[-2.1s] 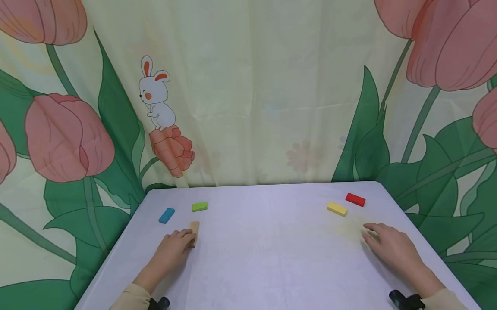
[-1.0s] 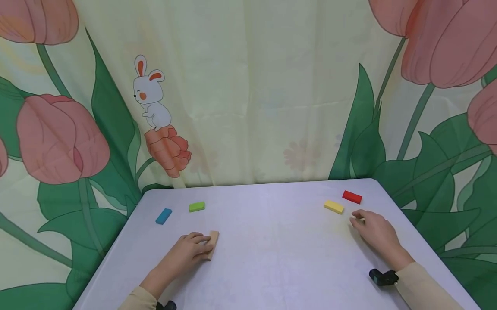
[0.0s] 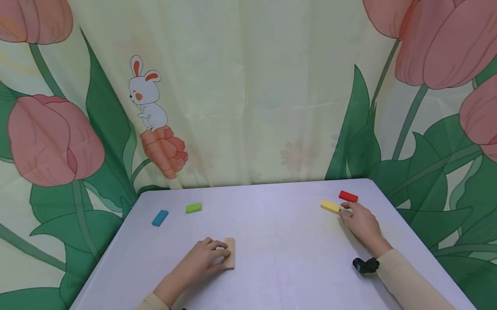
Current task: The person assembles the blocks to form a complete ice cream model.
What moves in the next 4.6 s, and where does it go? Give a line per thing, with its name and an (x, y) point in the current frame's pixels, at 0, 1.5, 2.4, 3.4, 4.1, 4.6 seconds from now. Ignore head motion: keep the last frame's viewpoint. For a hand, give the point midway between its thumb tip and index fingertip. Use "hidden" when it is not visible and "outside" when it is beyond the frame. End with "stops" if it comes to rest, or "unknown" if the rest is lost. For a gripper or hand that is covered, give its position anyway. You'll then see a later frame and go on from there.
long plain wooden block: (229, 253) (255, 260) (268, 265) (276, 267) stops
yellow block: (330, 206) (322, 208) (311, 213) (293, 219) (285, 223) (279, 227)
left hand: (230, 264) (256, 271) (269, 276) (278, 280) stops
right hand: (345, 212) (333, 211) (323, 215) (304, 220) (295, 223) (289, 227)

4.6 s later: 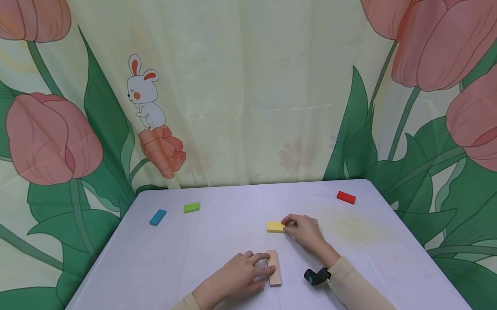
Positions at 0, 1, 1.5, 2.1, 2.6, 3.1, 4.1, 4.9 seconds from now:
yellow block: (276, 227) (270, 233) (269, 234) (269, 234) (269, 237) (269, 240) (269, 245) (270, 246)
left hand: (274, 282) (272, 268) (263, 241) (265, 234) (265, 238) (265, 241) (266, 248) (267, 254)
right hand: (286, 227) (279, 233) (279, 232) (279, 231) (279, 234) (279, 237) (279, 242) (279, 243)

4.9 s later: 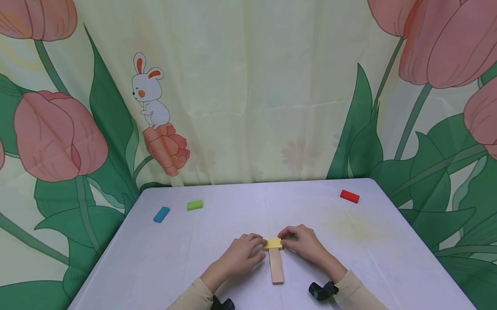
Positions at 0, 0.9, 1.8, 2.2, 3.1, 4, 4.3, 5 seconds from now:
left hand: (270, 252) (280, 264) (280, 264) stops
right hand: (282, 241) (282, 241) (285, 239) (293, 234) (326, 218) (353, 203) (355, 202) (350, 203)

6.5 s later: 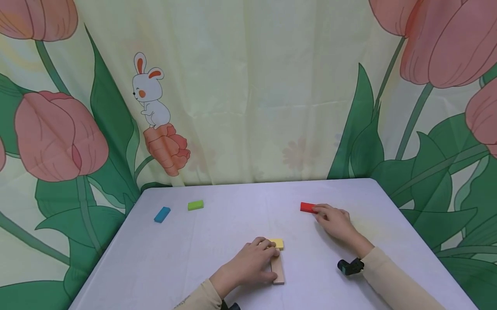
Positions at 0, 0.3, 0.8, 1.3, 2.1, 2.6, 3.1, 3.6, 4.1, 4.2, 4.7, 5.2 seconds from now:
red block: (309, 208) (303, 210) (291, 217) (281, 221) (274, 225) (274, 225) (274, 225) (273, 226) (273, 229) (272, 230) (272, 233) (272, 235)
left hand: (280, 269) (280, 269) (281, 269) (281, 269) (281, 269) (280, 263) (265, 231) (266, 230) (266, 234) (266, 234) (266, 237) (267, 240)
right hand: (318, 214) (311, 216) (300, 224) (291, 227) (282, 233) (287, 226) (289, 228) (287, 228) (287, 231) (287, 232) stops

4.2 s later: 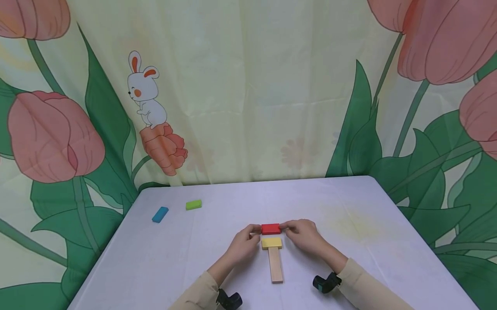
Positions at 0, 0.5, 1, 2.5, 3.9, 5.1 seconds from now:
left hand: (264, 233) (264, 236) (265, 239) (219, 229) (159, 216) (165, 221)
right hand: (285, 230) (286, 233) (285, 234) (275, 258) stops

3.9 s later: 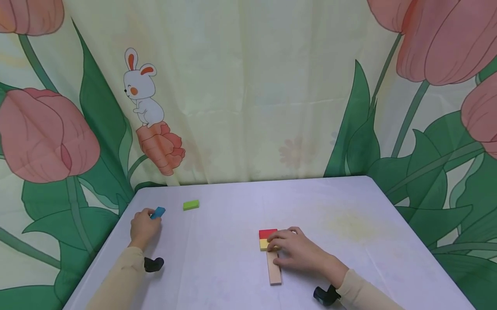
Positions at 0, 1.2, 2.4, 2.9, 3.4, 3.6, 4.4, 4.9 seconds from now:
blue block: (157, 214) (162, 215) (192, 215) (204, 214) (215, 214) (219, 213) (228, 214) (238, 213)
left hand: (155, 217) (162, 221) (192, 220) (204, 218) (210, 219) (215, 218) (224, 217) (234, 216)

